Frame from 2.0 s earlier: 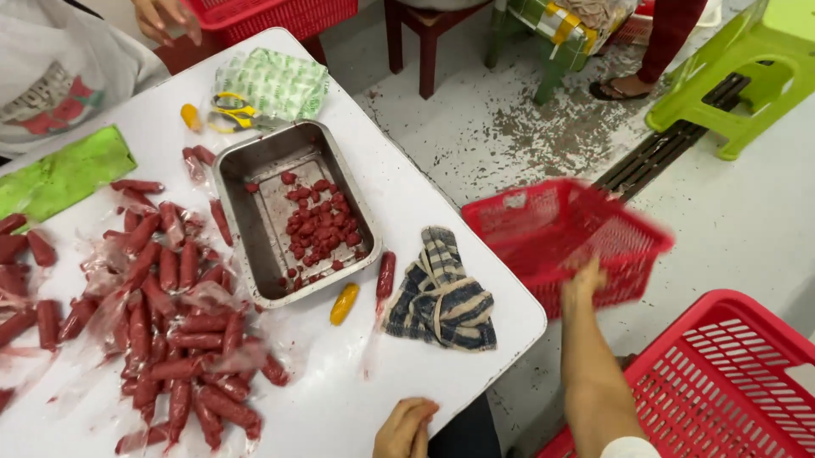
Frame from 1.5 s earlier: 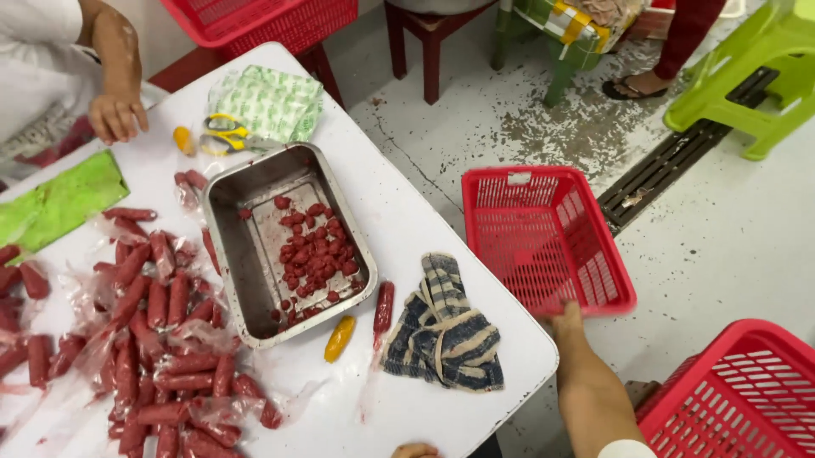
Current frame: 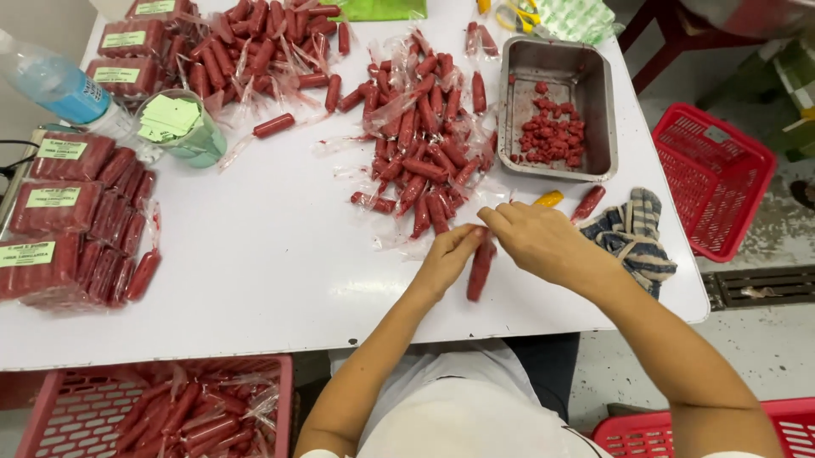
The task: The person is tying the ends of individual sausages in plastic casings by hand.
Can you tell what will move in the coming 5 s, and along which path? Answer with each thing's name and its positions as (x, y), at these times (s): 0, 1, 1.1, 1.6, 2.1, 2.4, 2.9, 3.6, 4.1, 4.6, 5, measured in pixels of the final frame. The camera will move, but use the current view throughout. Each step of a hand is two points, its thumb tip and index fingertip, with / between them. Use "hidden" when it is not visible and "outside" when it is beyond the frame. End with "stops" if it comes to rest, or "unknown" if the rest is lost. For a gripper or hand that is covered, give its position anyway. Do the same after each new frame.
red sausage in plastic casing: (480, 268) (428, 244) (444, 245) (452, 251) (438, 265) (445, 263) hidden hidden hidden hidden hidden
red sausage in plastic casing: hidden hidden hidden hidden hidden hidden hidden (441, 232) (475, 302) (410, 247) (450, 252)
left hand: (482, 228)/(490, 227) (439, 254)/(438, 246) (442, 261)/(442, 252) (453, 253)/(451, 254) (429, 258)/(427, 259) (436, 259)/(442, 263) (453, 272)/(454, 271) (452, 248)/(448, 226) (485, 264)/(489, 279) (421, 251)/(420, 243) (445, 254)/(440, 254)
right hand: (498, 226)/(493, 223) (450, 258)/(446, 259) (456, 260)/(451, 261) (463, 256)/(458, 255) (441, 259)/(432, 249) (449, 261)/(442, 257) (469, 236)/(469, 242) (462, 243)/(459, 242) (490, 208)/(489, 218) (442, 255)/(442, 259) (466, 258)/(447, 249)

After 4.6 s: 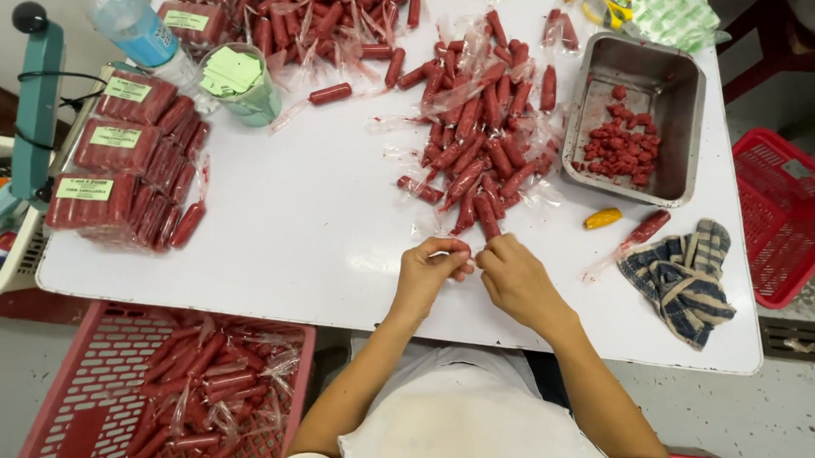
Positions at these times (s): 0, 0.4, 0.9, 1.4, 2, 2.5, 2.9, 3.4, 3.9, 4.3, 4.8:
red sausage in plastic casing: (456, 251) (495, 263) (466, 268) (488, 264) hidden hidden hidden hidden hidden hidden hidden
red sausage in plastic casing: hidden hidden hidden hidden hidden (511, 150) (495, 250) (443, 243) (456, 257) (477, 258) (456, 266)
left hand: (467, 257)/(467, 248) (490, 263)/(485, 262) (458, 254)/(458, 255) (484, 262)/(489, 268) (472, 270)/(472, 272) (324, 275)/(315, 256) (524, 202)/(533, 205) (451, 265)/(454, 260) (461, 263)/(461, 250) (468, 259)/(467, 258) (444, 255)/(443, 261)
right hand: (487, 264)/(486, 268) (511, 271)/(492, 259) (472, 266)/(463, 260) (494, 261)/(491, 256) (508, 220)/(503, 229) (542, 146)/(529, 145) (543, 189)/(534, 182) (474, 225)/(474, 230) (483, 256)/(475, 260) (483, 263)/(474, 255) (460, 256)/(451, 249)

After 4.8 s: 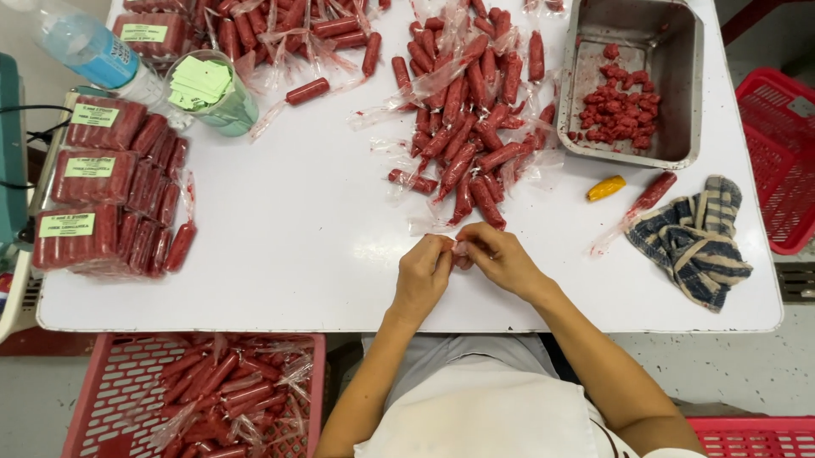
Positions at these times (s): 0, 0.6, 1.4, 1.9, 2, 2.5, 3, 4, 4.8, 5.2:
red sausage in plastic casing: (461, 257) (494, 262) (478, 261) (501, 260) (483, 254) hidden hidden hidden hidden hidden
red sausage in plastic casing: (499, 156) (499, 156) (499, 156) (499, 156) (499, 156) (499, 156) (509, 166) (485, 283) (477, 268) (470, 267)
left hand: (447, 247)/(448, 254) (494, 246)/(503, 242) (466, 247)/(472, 243) (503, 258)/(501, 257) (499, 258)/(488, 254) (343, 283)/(341, 278) (506, 215)/(502, 186) (497, 249)/(489, 259) (486, 252)/(481, 250) (463, 256)/(462, 256)
right hand: (465, 246)/(454, 241) (497, 245)/(493, 242) (475, 247)/(469, 242) (504, 239)/(502, 243) (498, 234)/(495, 246) (490, 175)/(508, 178) (548, 204)/(543, 194) (496, 200)/(502, 210) (504, 250)/(489, 255) (474, 260)/(468, 251)

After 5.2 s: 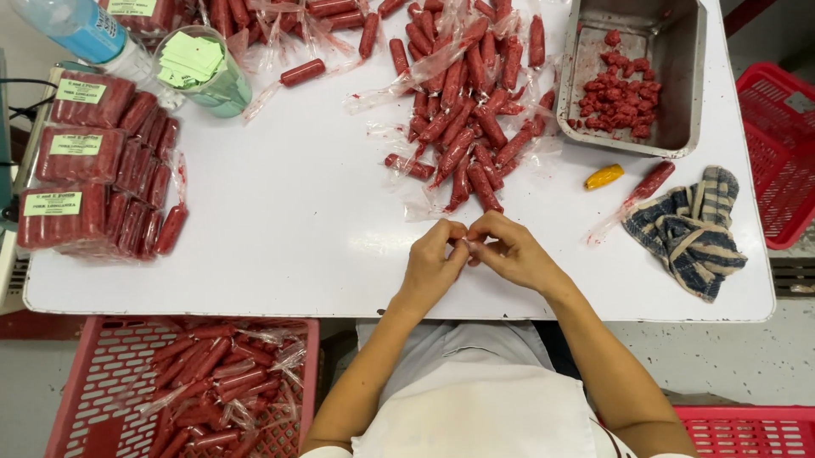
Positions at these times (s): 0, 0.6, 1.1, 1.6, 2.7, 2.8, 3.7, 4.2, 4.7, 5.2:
red sausage in plastic casing: (469, 252) (478, 254) (486, 256) (493, 242) hidden hidden hidden hidden hidden hidden
red sausage in plastic casing: hidden hidden hidden hidden (504, 278) (498, 284) (493, 199) (477, 261) stops
left hand: (463, 240)/(461, 239) (492, 241)/(495, 249) (478, 238)/(483, 238) (483, 244)/(486, 243) (522, 239)/(531, 260) (510, 240)/(519, 258) (467, 226)/(465, 219) (475, 238)/(474, 231) (475, 242)/(475, 242) (473, 238)/(478, 243)
right hand: (473, 244)/(468, 234) (507, 244)/(496, 235) (486, 239)/(483, 235) (504, 209)/(502, 216) (559, 166)/(549, 168) (556, 160)/(546, 162) (473, 237)/(477, 237) (489, 234)/(477, 236) (483, 244)/(477, 234) (493, 240)/(482, 232)

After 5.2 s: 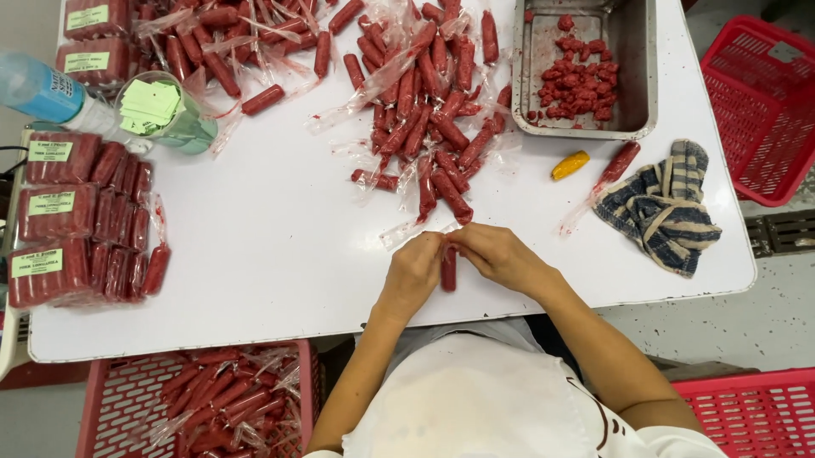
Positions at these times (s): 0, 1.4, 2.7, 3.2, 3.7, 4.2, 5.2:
red sausage in plastic casing: (452, 197) (444, 218) (425, 222) (444, 255) (462, 262) (442, 248) hidden
left hand: (438, 244)/(442, 249) (446, 247)/(445, 206) (440, 228)/(437, 220) (446, 233)/(442, 229) (465, 233)/(459, 236) (436, 239)/(439, 242) (297, 306)/(283, 305)
right hand: (457, 244)/(445, 237) (462, 234)/(458, 222) (454, 225)/(456, 239) (466, 226)/(452, 232) (473, 239)/(468, 234) (450, 237)/(445, 232) (500, 156)/(498, 153)

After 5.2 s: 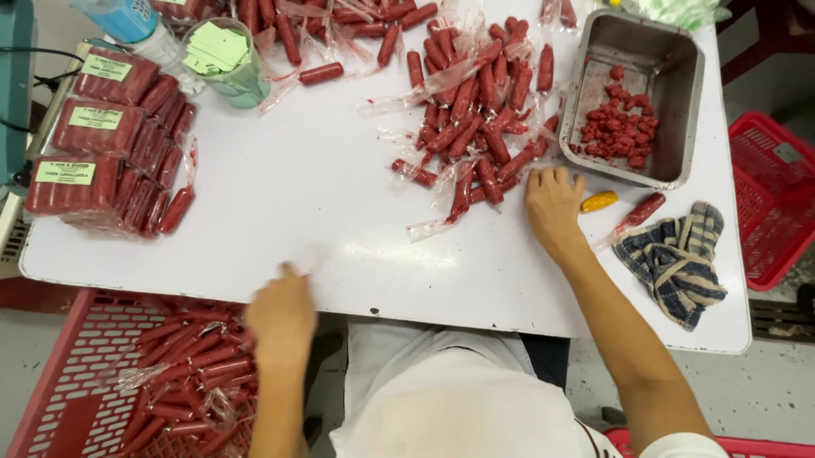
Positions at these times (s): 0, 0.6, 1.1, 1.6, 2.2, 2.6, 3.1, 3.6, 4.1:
red sausage in plastic casing: (516, 164) (532, 255) (438, 233) (476, 256) (480, 271) (468, 244) hidden hidden hidden
red sausage in plastic casing: (489, 179) (489, 179) (489, 179) (489, 179) (489, 179) (489, 179) (489, 179) (489, 179) (515, 256)
left hand: (316, 280)/(300, 276) (565, 211)/(567, 233) (469, 262)/(474, 257) (476, 251)/(477, 239) (485, 245)/(483, 245) (462, 237)/(466, 240) (521, 257)/(519, 257) (315, 276)/(307, 284) (527, 236)/(530, 232)
right hand: (536, 183)/(535, 179) (592, 186)/(590, 194) (511, 227)/(516, 242) (502, 247)/(492, 256) (492, 253)/(489, 241) (475, 239)/(468, 230) (539, 237)/(536, 243) (543, 224)/(547, 208) (544, 229)/(535, 214)

